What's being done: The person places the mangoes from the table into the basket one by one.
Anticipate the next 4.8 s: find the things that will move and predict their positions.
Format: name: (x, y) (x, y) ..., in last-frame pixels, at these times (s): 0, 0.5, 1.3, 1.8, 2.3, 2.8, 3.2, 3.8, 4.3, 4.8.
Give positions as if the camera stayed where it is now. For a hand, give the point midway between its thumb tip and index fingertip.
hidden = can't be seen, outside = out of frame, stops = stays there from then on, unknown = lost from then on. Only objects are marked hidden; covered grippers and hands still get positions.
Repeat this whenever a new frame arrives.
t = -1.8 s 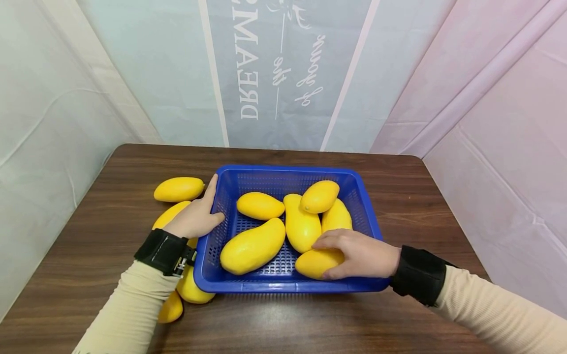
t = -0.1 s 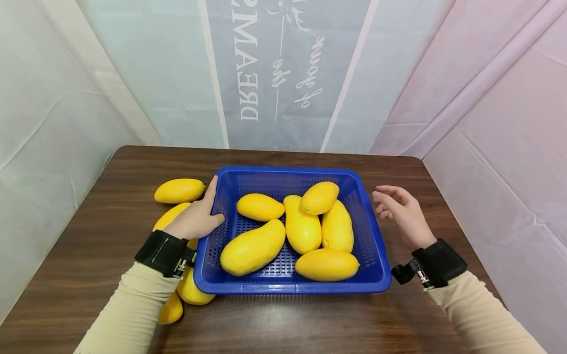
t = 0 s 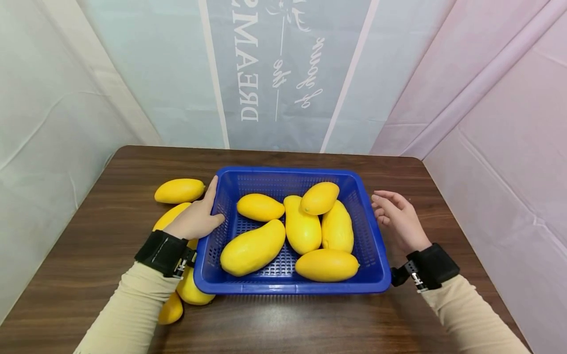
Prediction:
left hand: (221, 196) (221, 195) (221, 195) (221, 195) (222, 194) (199, 189) (190, 185) (195, 184) stops
right hand: (380, 196) (374, 203) (369, 208) (370, 210) (369, 209) (370, 211) stops

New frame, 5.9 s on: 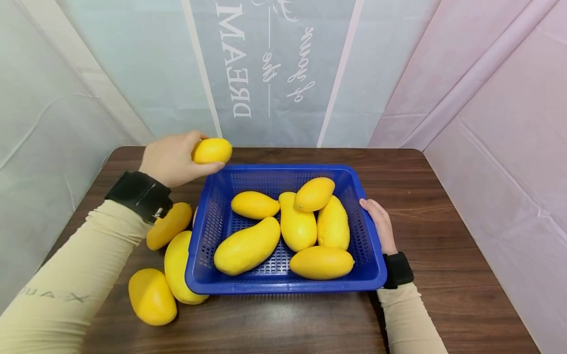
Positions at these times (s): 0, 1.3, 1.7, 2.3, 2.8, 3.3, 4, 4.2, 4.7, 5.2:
small yellow mango: (204, 152) (272, 182) (276, 186) (280, 187) (279, 188) stops
left hand: (215, 153) (282, 183) (284, 187) (288, 187) (282, 190) (253, 174) (195, 181) (186, 191) (182, 209) (178, 213)

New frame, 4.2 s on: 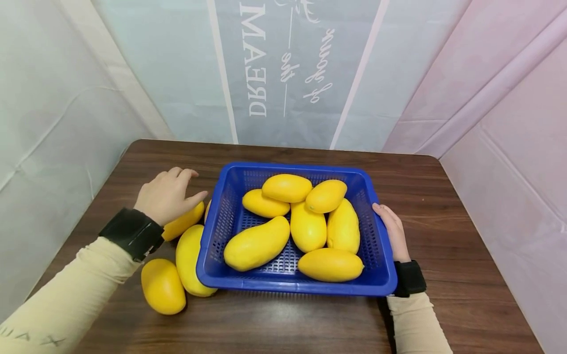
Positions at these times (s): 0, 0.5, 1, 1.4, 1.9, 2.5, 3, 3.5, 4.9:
slim golden-yellow mango: (183, 220) (182, 215) (182, 216) (183, 215) (182, 207) (199, 183) (241, 191) (253, 207) (257, 212)
left hand: (201, 186) (196, 203) (193, 206) (193, 207) (191, 197) (209, 170) (253, 184) (267, 205) (269, 213)

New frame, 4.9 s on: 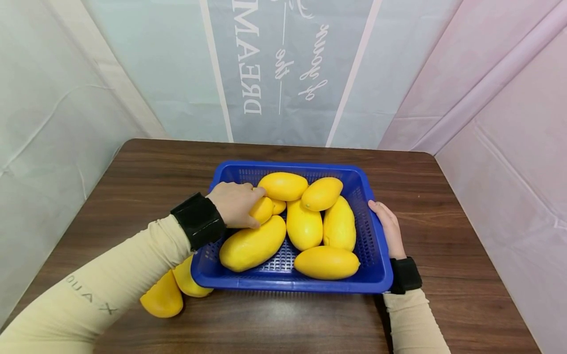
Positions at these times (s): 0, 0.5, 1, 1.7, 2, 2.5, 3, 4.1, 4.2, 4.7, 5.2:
plump golden-yellow mango: (161, 295) (161, 295) (161, 295) (161, 295) (161, 295) (158, 291) (159, 289) (147, 280) (143, 275) (152, 249) (201, 229)
left hand: (265, 212) (264, 212) (249, 207) (203, 214) (184, 235) (177, 270) (177, 281) (170, 287) (167, 281) (175, 254) (223, 237)

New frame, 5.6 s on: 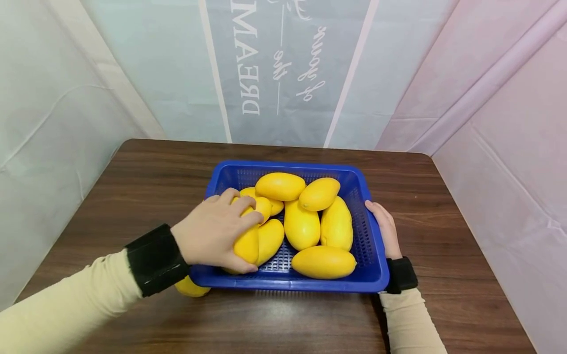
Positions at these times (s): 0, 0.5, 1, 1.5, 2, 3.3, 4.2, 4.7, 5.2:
plump golden-yellow mango: (241, 237) (263, 244) (276, 248) (283, 249) (283, 249) stops
large pale yellow mango: (189, 284) (189, 284) (189, 284) (189, 284) (189, 284) (189, 284) (189, 284) (189, 284) (180, 260)
left hand: (262, 246) (280, 253) (290, 258) (294, 259) (294, 260) (285, 251) (231, 243) (191, 230) (190, 255)

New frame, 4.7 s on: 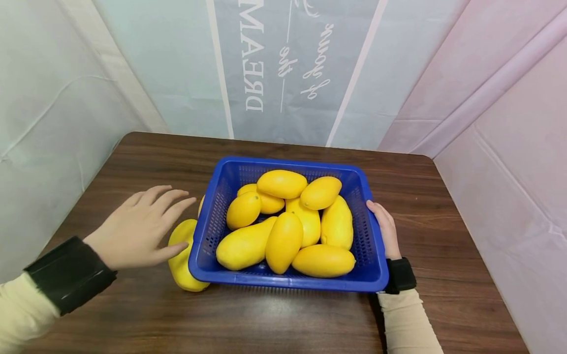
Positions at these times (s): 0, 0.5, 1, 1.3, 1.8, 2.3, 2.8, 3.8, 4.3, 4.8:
large pale yellow mango: (184, 257) (185, 256) (184, 263) (183, 265) (183, 265) (179, 265) (154, 248) (203, 221) (221, 222) (232, 226)
left hand: (193, 225) (191, 250) (199, 264) (202, 274) (203, 274) (197, 273) (173, 260) (218, 240) (235, 240) (246, 242)

